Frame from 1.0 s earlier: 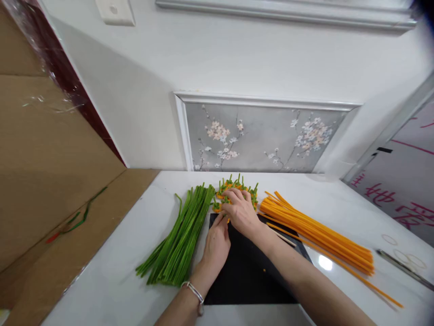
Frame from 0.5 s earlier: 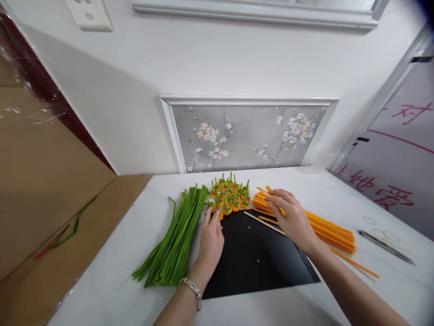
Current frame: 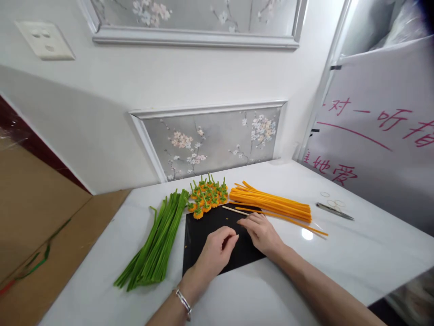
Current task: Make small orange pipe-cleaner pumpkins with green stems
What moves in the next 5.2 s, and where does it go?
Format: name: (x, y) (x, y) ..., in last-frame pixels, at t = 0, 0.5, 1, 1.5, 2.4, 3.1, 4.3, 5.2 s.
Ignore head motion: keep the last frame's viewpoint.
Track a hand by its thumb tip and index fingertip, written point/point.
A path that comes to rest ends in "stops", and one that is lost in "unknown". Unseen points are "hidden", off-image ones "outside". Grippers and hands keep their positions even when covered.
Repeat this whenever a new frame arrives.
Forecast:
orange pipe cleaner: hidden hidden hidden hidden (264, 234) (236, 291) (230, 300) (229, 297)
orange pipe cleaner: (285, 219) (286, 221) (288, 220) (288, 220) (276, 242) (286, 252) (288, 248) (285, 241)
left hand: (236, 235)/(236, 243) (241, 242)/(248, 244) (243, 245)/(249, 249) (245, 247)/(251, 253) (218, 219)/(218, 218) (233, 224)/(236, 224) (237, 225)/(240, 231) (233, 226)/(235, 232)
right hand: (249, 225)/(240, 224) (262, 209)/(256, 207) (255, 208)/(254, 209) (255, 209)/(256, 212) (239, 232)/(233, 228) (242, 226)/(237, 228) (240, 226)/(234, 225) (245, 229)/(230, 233)

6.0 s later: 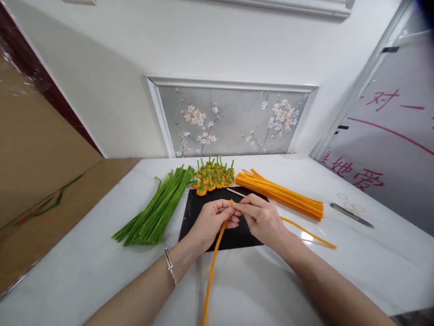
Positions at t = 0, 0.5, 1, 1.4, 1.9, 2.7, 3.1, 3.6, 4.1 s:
orange pipe cleaner: (212, 268) (203, 273) (204, 275) (195, 269) (194, 269) (196, 266) (195, 266) (193, 265) (191, 267)
orange pipe cleaner: (287, 220) (288, 225) (276, 249) (240, 211) (291, 223) (290, 197) (289, 201) (267, 192) (267, 189)
left hand: (240, 208)/(239, 211) (240, 210)/(241, 218) (240, 217)/(242, 221) (235, 214)/(235, 219) (232, 216)/(237, 220) (239, 217)/(236, 223) (233, 217)/(234, 228) (239, 215)/(238, 219) (240, 214)/(238, 221)
right hand: (244, 208)/(230, 207) (240, 206)/(236, 206) (243, 206)/(236, 204) (243, 213)/(229, 205) (243, 211)/(235, 212) (243, 211)/(236, 213) (245, 211)/(243, 219) (245, 209)/(236, 203) (247, 209)/(241, 215)

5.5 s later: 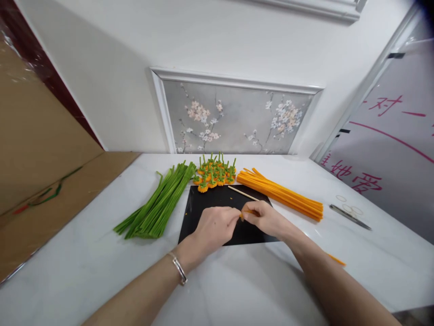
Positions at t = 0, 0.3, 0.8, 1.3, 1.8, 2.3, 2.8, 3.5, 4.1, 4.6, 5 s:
orange pipe cleaner: hidden (192, 258) (193, 258) (187, 270) (192, 259) (199, 265) (209, 267) (158, 313) (202, 263) (162, 303) (190, 263)
orange pipe cleaner: (295, 236) (241, 207) (284, 210) (283, 207) (296, 227) (292, 218) (288, 208) (288, 220) (286, 207) (284, 214) (285, 213)
left hand: (234, 215)/(237, 223) (236, 215)/(237, 216) (235, 213)/(240, 221) (235, 208)/(237, 216) (236, 210)/(241, 214) (243, 210)/(245, 220) (246, 217)/(245, 221) (234, 211)/(234, 218) (244, 214)/(244, 221) (234, 213)/(230, 224) (239, 214)/(241, 209)
right hand: (244, 213)/(245, 220) (246, 206)/(237, 204) (250, 207)/(244, 214) (251, 203)/(240, 203) (251, 202)/(244, 198) (251, 205)/(242, 211) (253, 208)/(241, 214) (245, 208)/(242, 215) (246, 207)/(240, 211) (243, 212)/(245, 222) (245, 205)/(239, 209)

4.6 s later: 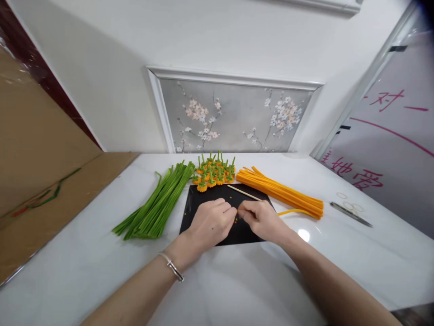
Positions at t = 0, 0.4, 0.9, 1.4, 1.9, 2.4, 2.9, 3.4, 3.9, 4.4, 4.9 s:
orange pipe cleaner: (161, 304) (189, 264) (185, 262) (205, 228) (218, 204) (233, 182) (254, 208) (293, 219) (290, 217) (279, 214) (280, 205)
orange pipe cleaner: (283, 213) (284, 211) (284, 208) (290, 218) (322, 210) (324, 216) (370, 231) (409, 278) (401, 287) (385, 283) (379, 276)
thin wooden stick: (245, 194) (245, 194) (245, 194) (245, 194) (245, 194) (245, 194) (245, 194) (245, 194) (244, 197) (236, 208) (248, 217)
left hand: (233, 212)/(229, 223) (238, 214)/(240, 208) (237, 214)/(239, 221) (232, 214)/(234, 222) (228, 198)/(225, 210) (218, 194)/(219, 195) (235, 212)/(233, 211) (229, 202)/(232, 202) (232, 205)/(235, 207) (222, 204)/(230, 202) (236, 208)/(227, 216)
right hand: (243, 212)/(244, 221) (244, 204)/(238, 209) (241, 208)/(239, 212) (247, 214)/(249, 222) (271, 191)/(267, 191) (275, 193)/(272, 193) (224, 213)/(219, 199) (252, 194)/(249, 195) (253, 197)/(251, 193) (244, 203)/(242, 202) (241, 210)/(236, 209)

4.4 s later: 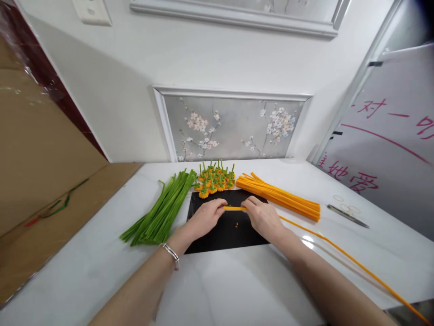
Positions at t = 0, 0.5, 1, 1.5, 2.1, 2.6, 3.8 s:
orange pipe cleaner: (278, 217) (277, 207) (278, 211) (274, 218) (274, 225) (273, 228) (261, 214)
orange pipe cleaner: (377, 279) (369, 270) (362, 270) (353, 271) (359, 272) (364, 272) (328, 226)
thin wooden stick: (234, 208) (235, 213) (230, 221) (238, 230) (246, 205) (239, 204) (240, 217)
left hand: (223, 209)/(230, 207) (236, 212)/(228, 220) (233, 226)/(230, 233) (234, 233)/(230, 244) (234, 214)/(231, 226) (232, 212)/(226, 223) (234, 222)/(229, 224)
right hand: (245, 208)/(242, 207) (241, 214)/(236, 214) (238, 218)/(235, 222) (238, 221)/(235, 223) (240, 217)/(242, 229) (243, 220)/(237, 222) (239, 206)/(242, 208)

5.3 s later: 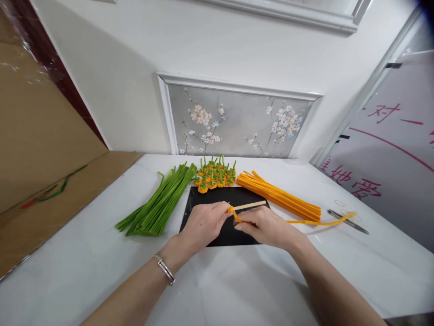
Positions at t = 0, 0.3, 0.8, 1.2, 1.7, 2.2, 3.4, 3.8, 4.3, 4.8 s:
orange pipe cleaner: (239, 220) (236, 218) (241, 221) (241, 224) (234, 215) (235, 217) (227, 209) (234, 218) (239, 223) (234, 209)
orange pipe cleaner: (319, 224) (314, 215) (314, 207) (309, 209) (297, 216) (296, 211) (288, 218) (290, 212) (289, 215) (285, 215)
thin wooden stick: (243, 206) (238, 203) (250, 225) (256, 226) (239, 205) (243, 215) (233, 204) (242, 215) (253, 224) (243, 205)
left hand: (229, 210)/(227, 217) (226, 209)/(228, 205) (237, 226)/(232, 226) (240, 227)/(245, 217) (228, 211)/(231, 209) (230, 217)/(228, 217) (223, 209)/(229, 204) (228, 217)/(235, 215) (236, 225)/(246, 212) (228, 212)/(239, 204)
right hand: (238, 225)/(246, 234) (240, 225)/(249, 234) (243, 207)/(242, 210) (245, 213)/(245, 219) (243, 233)/(249, 238) (245, 208)/(243, 210) (244, 229)/(251, 240) (247, 208)/(244, 211) (247, 210)/(246, 217) (244, 218)/(247, 226)

